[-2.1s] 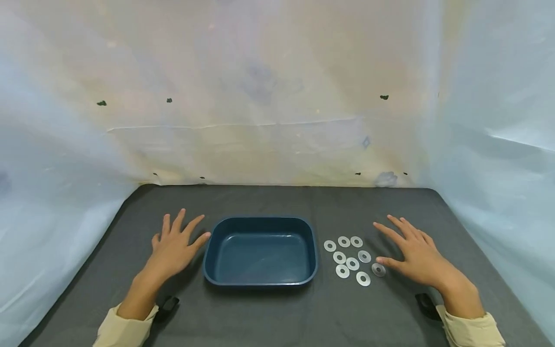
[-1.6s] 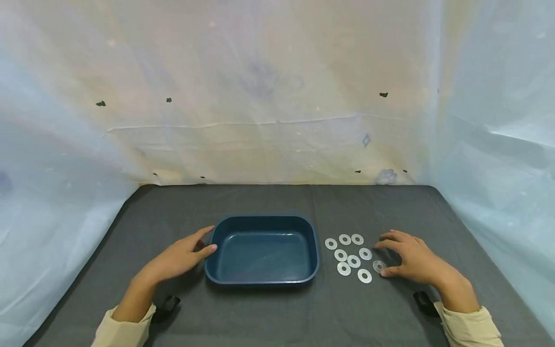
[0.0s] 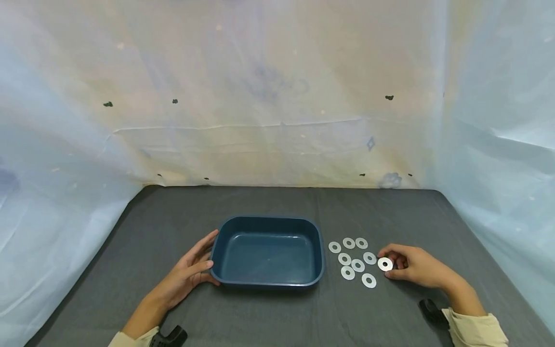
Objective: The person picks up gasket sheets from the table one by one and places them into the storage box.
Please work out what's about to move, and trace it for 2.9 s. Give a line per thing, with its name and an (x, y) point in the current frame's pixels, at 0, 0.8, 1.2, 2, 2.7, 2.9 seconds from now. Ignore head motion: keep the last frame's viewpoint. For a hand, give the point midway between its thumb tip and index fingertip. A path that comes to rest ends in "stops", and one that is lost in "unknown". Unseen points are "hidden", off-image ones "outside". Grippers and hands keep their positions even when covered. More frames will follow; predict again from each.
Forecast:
silver ring gasket: (385, 264) (385, 262) (385, 262) (383, 253) (374, 247) (368, 250)
right hand: (379, 268) (381, 265) (381, 266) (378, 257) (369, 251) (364, 252)

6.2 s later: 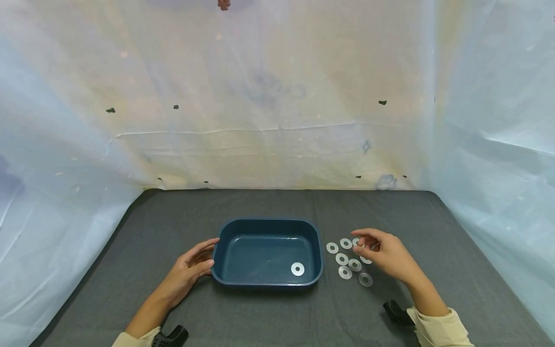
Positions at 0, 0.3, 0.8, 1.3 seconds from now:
right hand: (349, 244) (355, 244) (362, 249) (361, 257)

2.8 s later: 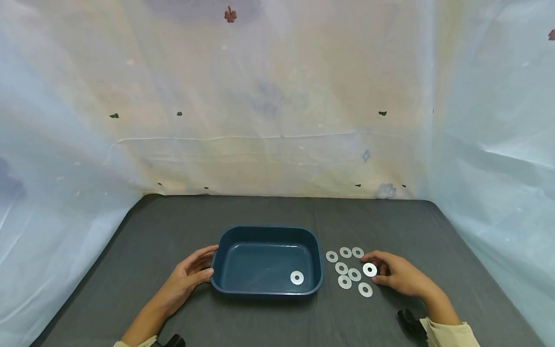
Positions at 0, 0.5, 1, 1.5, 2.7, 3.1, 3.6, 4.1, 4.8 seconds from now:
silver ring gasket: (369, 270) (371, 270) (371, 269) (372, 272) (374, 254) (374, 252) (372, 252) (367, 252) (332, 241)
right hand: (362, 271) (364, 273) (364, 273) (365, 276) (367, 258) (368, 256) (366, 256) (360, 256) (327, 245)

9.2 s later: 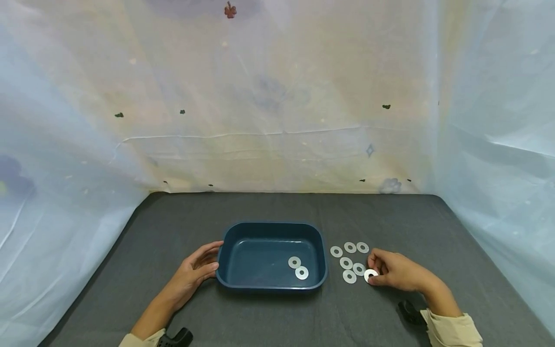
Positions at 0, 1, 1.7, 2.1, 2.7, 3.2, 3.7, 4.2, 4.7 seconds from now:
silver ring gasket: (371, 276) (370, 276) (371, 267) (371, 263) (370, 258) (371, 255) stops
right hand: (367, 278) (367, 281) (366, 272) (366, 268) (366, 263) (365, 259) (366, 255) stops

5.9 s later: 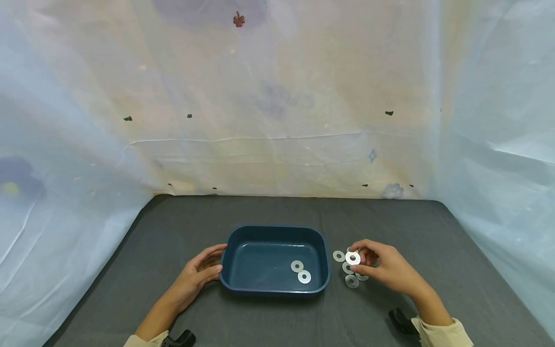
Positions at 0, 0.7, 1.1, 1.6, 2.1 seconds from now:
silver ring gasket: (353, 257) (340, 259) (337, 259) (330, 262) (313, 269)
right hand: (348, 262) (334, 264) (331, 263) (325, 266) (324, 264)

